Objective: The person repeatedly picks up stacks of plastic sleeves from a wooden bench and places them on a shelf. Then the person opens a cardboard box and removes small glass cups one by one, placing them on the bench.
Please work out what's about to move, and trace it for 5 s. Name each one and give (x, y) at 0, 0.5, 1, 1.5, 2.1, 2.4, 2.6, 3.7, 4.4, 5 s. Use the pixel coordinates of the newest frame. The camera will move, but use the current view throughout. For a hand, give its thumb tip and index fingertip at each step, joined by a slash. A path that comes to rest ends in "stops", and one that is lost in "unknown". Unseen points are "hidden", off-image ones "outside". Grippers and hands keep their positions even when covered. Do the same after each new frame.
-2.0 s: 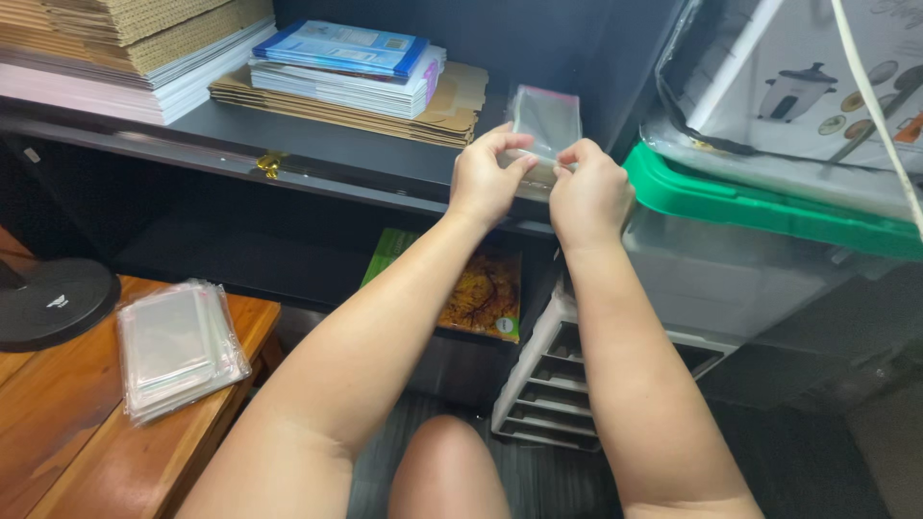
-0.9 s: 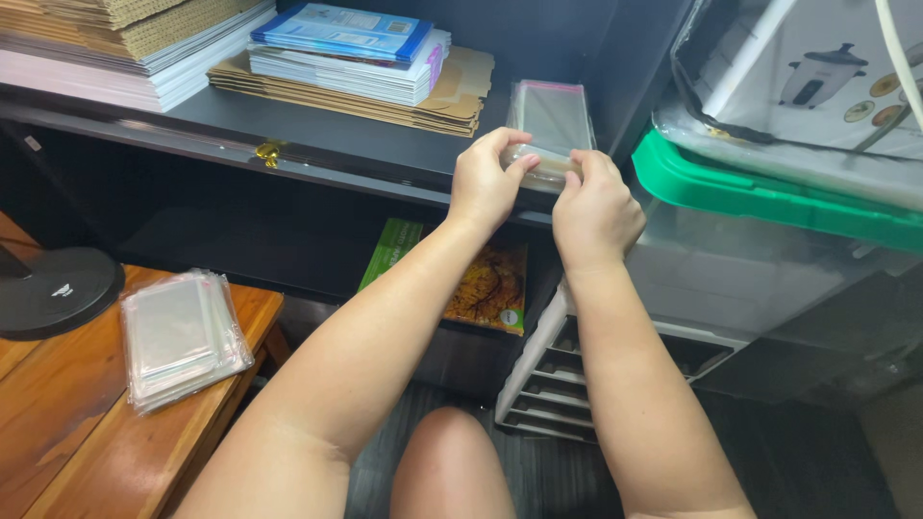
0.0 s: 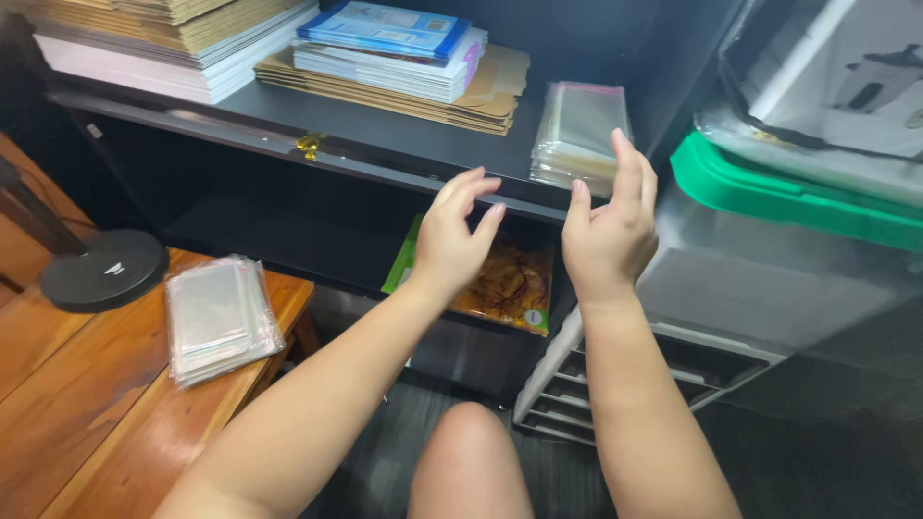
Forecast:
pack of clear plastic sleeves: (208, 306) (208, 306) (208, 306) (208, 306) (208, 306) (214, 315) (213, 320) (216, 327) (220, 329) (203, 268)
left hand: (499, 207)/(497, 181) (257, 346)/(254, 334) (179, 373)/(172, 364) (175, 365)/(162, 341) (202, 372)/(184, 353) (209, 377)/(186, 367) (208, 379)/(181, 363) (194, 372)/(170, 364) (202, 374)/(185, 362) (188, 343)/(162, 323)
right hand: (584, 185)/(623, 134) (402, 277)/(395, 260) (303, 342)/(294, 335) (235, 354)/(233, 324) (237, 359)/(235, 332) (243, 359)/(240, 341) (245, 362)/(238, 345) (237, 356)/(255, 335) (243, 358)/(252, 339) (250, 318)/(254, 292)

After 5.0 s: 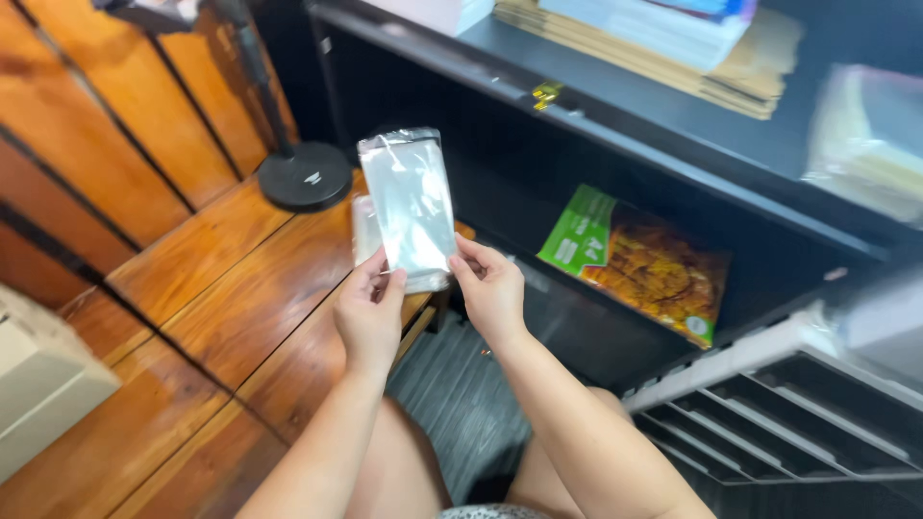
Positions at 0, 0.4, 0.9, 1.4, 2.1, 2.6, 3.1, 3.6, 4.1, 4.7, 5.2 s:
pack of clear plastic sleeves: (410, 202) (525, 122) (829, 55) (888, 77) (849, 113) (848, 113) (848, 125) (848, 125) (848, 125) hidden hidden
left hand: (400, 270)/(381, 247) (520, 207)/(496, 166) (822, 166)/(820, 109) (877, 118)/(876, 99) (883, 136)/(863, 117) (888, 133)/(866, 113) (668, 251)/(677, 231) (424, 294)/(426, 285) (357, 296)/(355, 286) (371, 308)/(350, 278) (366, 306)/(356, 281)
right hand: (452, 260)/(458, 236) (583, 198)/(599, 164) (894, 156)/(898, 129) outside outside/(919, 163) (908, 159)/outside (710, 239)/(723, 215) (536, 289)/(534, 280) (459, 287)/(458, 281) (403, 294)/(407, 268) (404, 296)/(403, 275)

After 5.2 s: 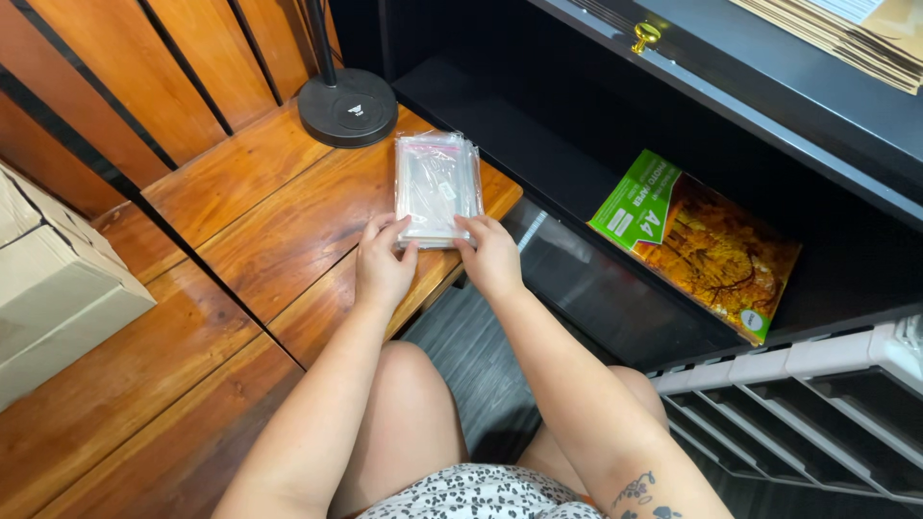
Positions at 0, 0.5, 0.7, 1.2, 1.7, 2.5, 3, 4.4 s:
pack of clear plastic sleeves: (428, 189) (430, 188) (432, 189) (428, 198) (423, 215) (422, 219) (423, 220) outside
left hand: (415, 246)/(408, 219) (407, 238)/(410, 227) (403, 234)/(408, 226) (400, 232)/(400, 227) (408, 244)/(393, 224) (406, 247)/(390, 229) (408, 252)/(394, 230) outside
right hand: (454, 240)/(456, 218) (456, 233)/(454, 222) (454, 231)/(451, 216) (457, 217)/(476, 214) (452, 236)/(463, 224) (459, 247)/(472, 229) (457, 250)/(462, 235) outside

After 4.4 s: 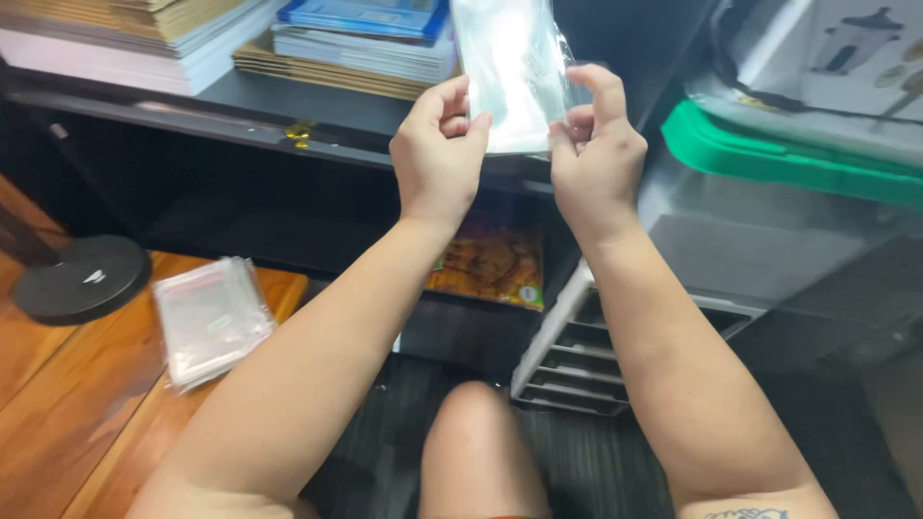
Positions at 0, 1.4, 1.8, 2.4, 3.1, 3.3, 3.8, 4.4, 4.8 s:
pack of clear plastic sleeves: (512, 69) (583, 95) stops
left hand: (487, 119)/(466, 80) (562, 101)/(551, 93) (556, 112)/(547, 101) (457, 202)/(457, 177) (180, 383)/(173, 370) (172, 389)/(161, 379) (186, 388)/(172, 371) (174, 383)/(166, 377) (173, 384)/(159, 379)
right hand: (561, 131)/(572, 79) (591, 134)/(597, 112) (575, 156)/(594, 116) (494, 208)/(493, 168) (342, 328)/(334, 323) (302, 344)/(294, 339) (240, 370)/(232, 343) (236, 369)/(232, 349) (239, 370)/(238, 360)

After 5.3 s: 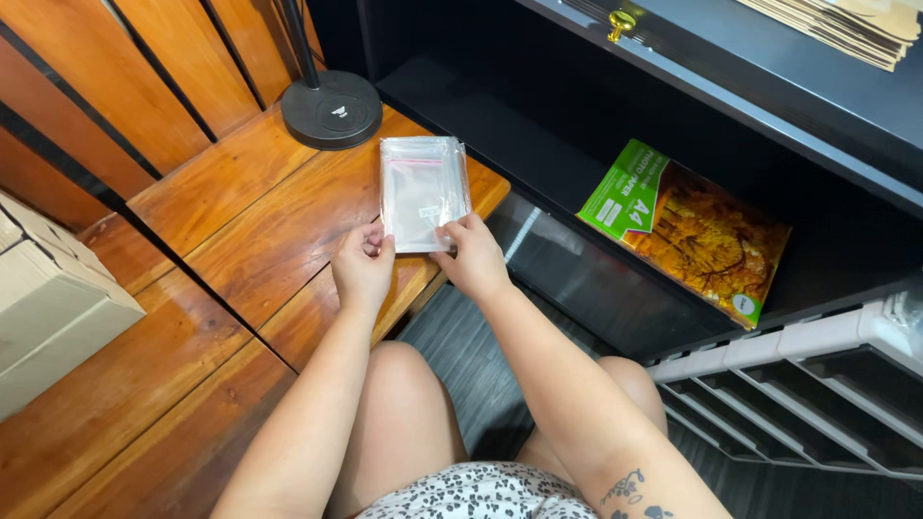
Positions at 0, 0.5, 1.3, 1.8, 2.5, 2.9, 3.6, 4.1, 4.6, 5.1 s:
pack of clear plastic sleeves: (418, 200) (418, 200) (421, 202) (418, 193) (528, 52) outside outside outside outside outside
left hand: (389, 240)/(379, 230) (385, 233)/(376, 224) (403, 241)/(383, 227) (407, 244)/(386, 222) (516, 176)/(494, 127) (874, 63)/outside outside outside outside outside
right hand: (434, 253)/(439, 234) (439, 251)/(443, 239) (453, 238)/(461, 231) (458, 239)/(461, 224) (595, 167)/(613, 131) outside outside outside outside outside

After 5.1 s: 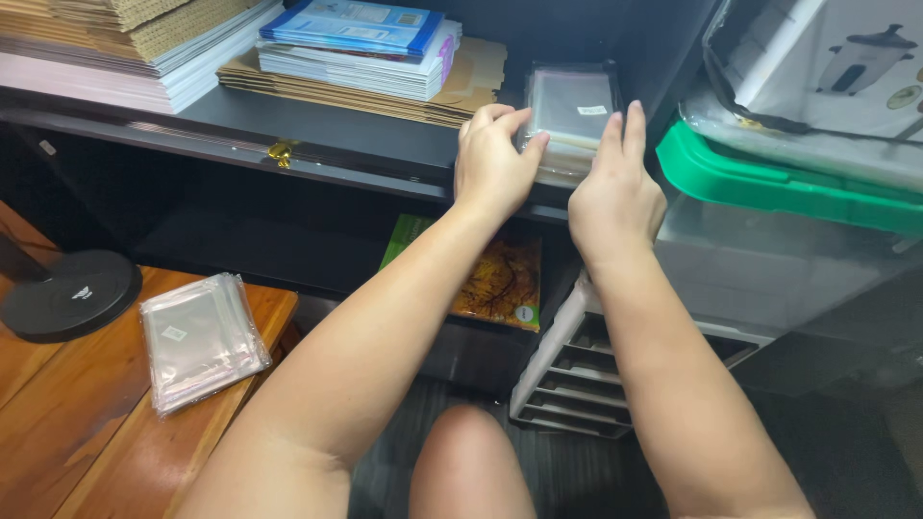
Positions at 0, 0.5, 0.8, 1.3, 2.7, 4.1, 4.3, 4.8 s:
pack of clear plastic sleeves: (192, 343) (192, 343) (192, 343) (192, 343) (192, 343) (186, 365) (189, 365) (191, 372)
left hand: (543, 137)/(527, 115) (381, 278)/(375, 256) (257, 360)/(250, 346) (150, 410)/(142, 402) (191, 414)/(157, 389) (156, 424)/(147, 419) (164, 424)/(153, 417) (166, 419)/(149, 416)
right hand: (602, 164)/(617, 121) (453, 256)/(431, 232) (385, 335)/(371, 328) (314, 363)/(308, 361) (212, 399)/(209, 368) (213, 394)/(223, 385) (219, 396)/(248, 368) (221, 393)/(234, 379)

